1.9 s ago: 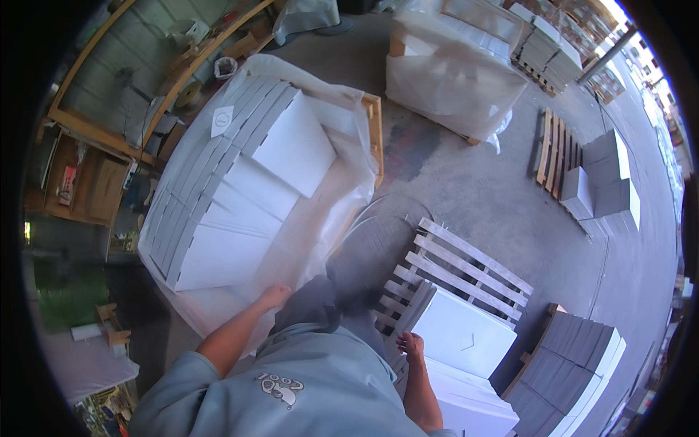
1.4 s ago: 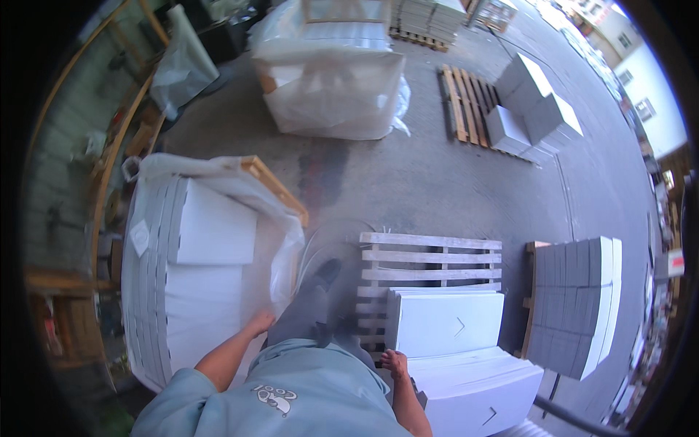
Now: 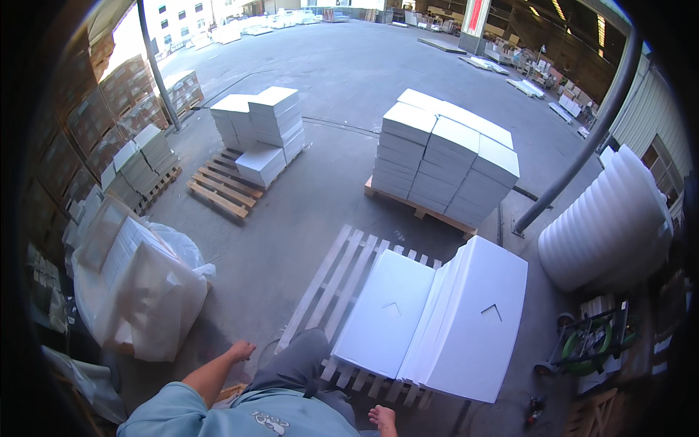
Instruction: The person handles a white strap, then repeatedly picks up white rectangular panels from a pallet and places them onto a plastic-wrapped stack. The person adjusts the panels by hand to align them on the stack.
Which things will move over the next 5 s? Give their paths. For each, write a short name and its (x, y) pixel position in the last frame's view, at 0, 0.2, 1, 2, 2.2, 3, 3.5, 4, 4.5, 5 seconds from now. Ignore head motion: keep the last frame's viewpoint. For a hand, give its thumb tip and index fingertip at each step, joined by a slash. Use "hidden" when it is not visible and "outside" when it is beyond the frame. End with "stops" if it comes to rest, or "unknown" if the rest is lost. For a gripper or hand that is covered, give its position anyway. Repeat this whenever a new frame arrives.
flat white cardboard box: (388, 311) (388, 311) (388, 311) (388, 311) (387, 314) (371, 316) (363, 318) (344, 325) (307, 349) (299, 392)
left hand: (254, 346)/(250, 354) (270, 321)/(263, 328) (294, 311)/(286, 311) (370, 269)/(369, 262) (392, 256)/(389, 248) (372, 254)/(362, 251) (367, 257)/(356, 257) (353, 262)/(339, 259) (339, 288)/(329, 282) (349, 332)/(340, 322)
right hand: (377, 406)/(373, 408) (363, 405)/(360, 405) (332, 402)/(329, 401) (349, 374)/(342, 377) (362, 369)/(352, 371) (356, 378)/(345, 379) (358, 378)/(348, 379) (333, 391)/(319, 392) (282, 408)/(272, 402) outside/(250, 432)

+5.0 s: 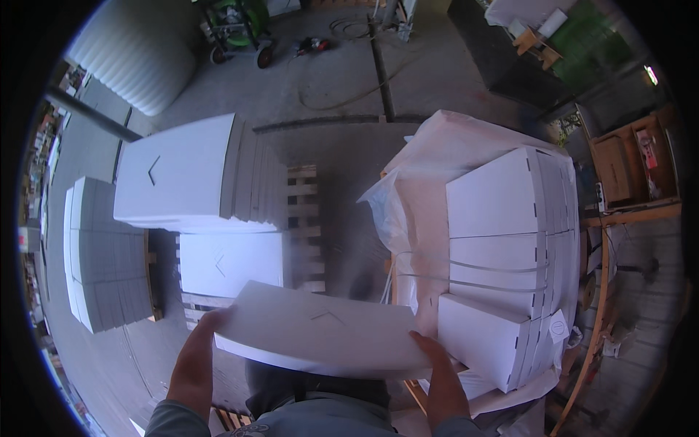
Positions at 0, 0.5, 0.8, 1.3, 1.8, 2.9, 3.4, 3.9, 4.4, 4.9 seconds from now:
flat white cardboard box: (322, 328) (366, 297) (357, 262) (345, 210) (362, 215) (379, 232) (405, 251) (406, 283) (399, 279) (383, 285)
left hand: (235, 305)/(237, 316) (290, 232)/(286, 244) (299, 195)/(287, 199) (287, 133)/(272, 143) (306, 142)/(289, 152) (345, 172)/(331, 187) (390, 235)/(373, 244) (408, 247)/(396, 258) (398, 239)/(388, 248) (391, 249)/(377, 258)
right hand: (413, 331)/(416, 341) (442, 344)/(440, 350) (422, 332)/(418, 345) (398, 263)/(392, 274) (414, 255)/(404, 267) (372, 252)/(359, 261) (407, 293)/(397, 288) (403, 330)/(393, 321) (401, 321)/(384, 316) (395, 321)/(376, 322)

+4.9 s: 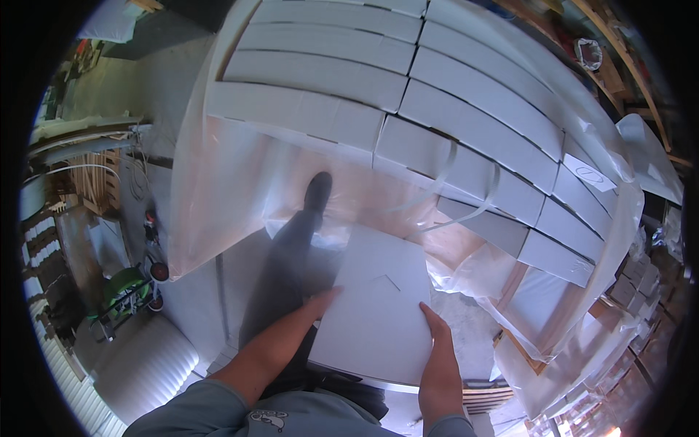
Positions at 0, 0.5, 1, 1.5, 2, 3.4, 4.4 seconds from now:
flat white cardboard box: (377, 304) (373, 304) (368, 297) (385, 266) (396, 260) (407, 252) (396, 263)
white plastic strap: (435, 188) (435, 188) (435, 188) (435, 188) (435, 188) (435, 188) (410, 217)
white plastic strap: (482, 208) (482, 208) (482, 208) (482, 208) (482, 208) (483, 215) (446, 226)
left hand: (341, 287)/(347, 299) (331, 290)/(337, 301) (326, 283)/(335, 294) (342, 244)/(346, 261) (356, 234)/(354, 248) (343, 237)/(338, 239) (354, 235)/(347, 246)
right hand: (423, 304)/(415, 313) (422, 303)/(420, 311) (417, 294)/(418, 304) (436, 266)/(434, 277) (445, 255)/(440, 267) (489, 262)/(483, 266) (457, 211)/(452, 202)

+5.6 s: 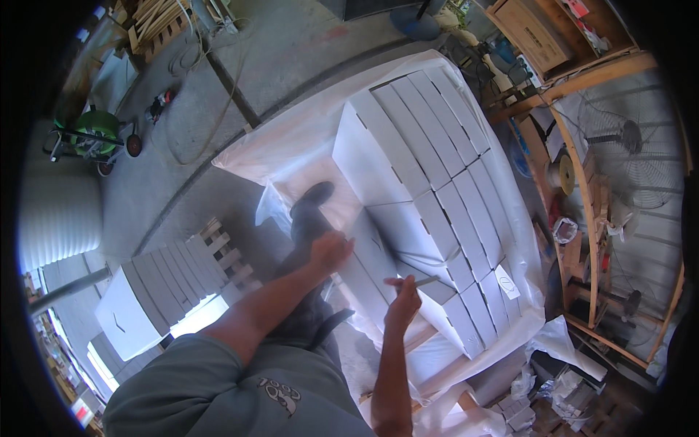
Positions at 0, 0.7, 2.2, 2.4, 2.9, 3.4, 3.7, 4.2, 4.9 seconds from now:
white plastic strap: (406, 269) (422, 253) (423, 242) (422, 248) (422, 240) (422, 244) (421, 251) (423, 250) (421, 244)
white plastic strap: (421, 282) (434, 264) (437, 246) (435, 258) (436, 250) (439, 251) (439, 252) (441, 249) (434, 248)
left hand: (353, 240)/(342, 243) (351, 241)/(344, 239) (351, 241)/(344, 239) (352, 241)/(345, 238) (369, 245)/(363, 238) (407, 246)/(403, 244) (408, 253)/(400, 255) (425, 254)/(418, 255) (419, 247)/(420, 246)
right hand: (412, 281)/(391, 284) (455, 240)/(447, 252) (449, 231)/(443, 235) (449, 238)/(445, 241) (448, 235)/(446, 242) (454, 236)/(450, 242) (454, 237)/(450, 242) (453, 233)/(449, 238) (442, 235)/(435, 244)

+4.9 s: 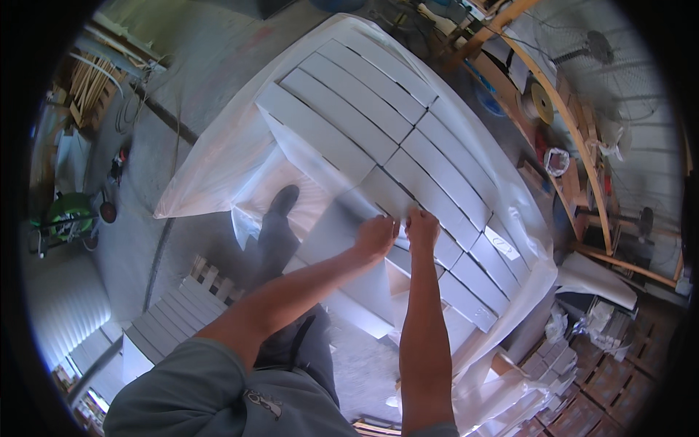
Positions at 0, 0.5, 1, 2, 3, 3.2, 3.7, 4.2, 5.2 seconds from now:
flat white cardboard box: (349, 275) (349, 275) (349, 275) (386, 262) (396, 239) stops
white plastic strap: (391, 226) (400, 210) (402, 203) (404, 198) (404, 207) (403, 208) (405, 208) (403, 206) (352, 317)
white plastic strap: (407, 226) (427, 233) (427, 239) (421, 232) (343, 282) (337, 287) (381, 206) (326, 271) (364, 340)
left hand: (389, 231)/(389, 230) (401, 215)/(411, 201) (404, 209)/(415, 204) (400, 208)/(410, 201) (398, 215)/(415, 203) (397, 214)/(414, 203) (398, 212)/(415, 201) (396, 209)/(414, 200) (360, 291)/(366, 285)
right hand: (412, 209)/(408, 221) (441, 217)/(435, 223) (431, 248)/(424, 256) (404, 275)/(387, 269) (327, 305)/(327, 306) (334, 284)/(334, 286) (334, 269)/(333, 273) (323, 266)/(316, 266) (364, 313)/(352, 307)

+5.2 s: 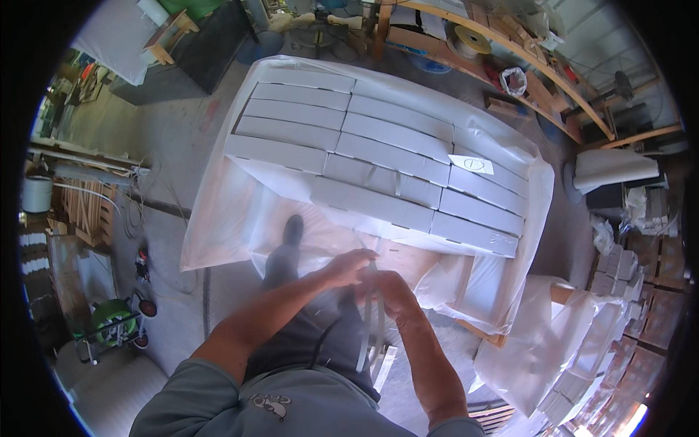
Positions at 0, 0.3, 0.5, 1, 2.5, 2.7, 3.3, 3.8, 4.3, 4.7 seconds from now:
white plastic strap: (368, 290) (385, 181) (384, 170) (373, 184) (363, 134) stops
white plastic strap: (379, 300) (406, 225) (398, 239) (401, 172) (425, 184) (425, 185) (425, 184) (424, 184) (432, 187) (429, 185)
left hand: (370, 266)/(374, 260) (384, 234)/(379, 234) (387, 212)/(379, 215) (396, 203)/(389, 210) (368, 169)/(360, 152) stops
right hand: (368, 275)/(359, 277) (416, 219)/(393, 227) (412, 219)/(408, 215) (387, 215)/(394, 215) (433, 139)/(429, 135) (433, 139)/(429, 136) (430, 139)/(426, 138) (427, 138)/(428, 142) (442, 140)/(444, 145) (436, 138)/(439, 142)

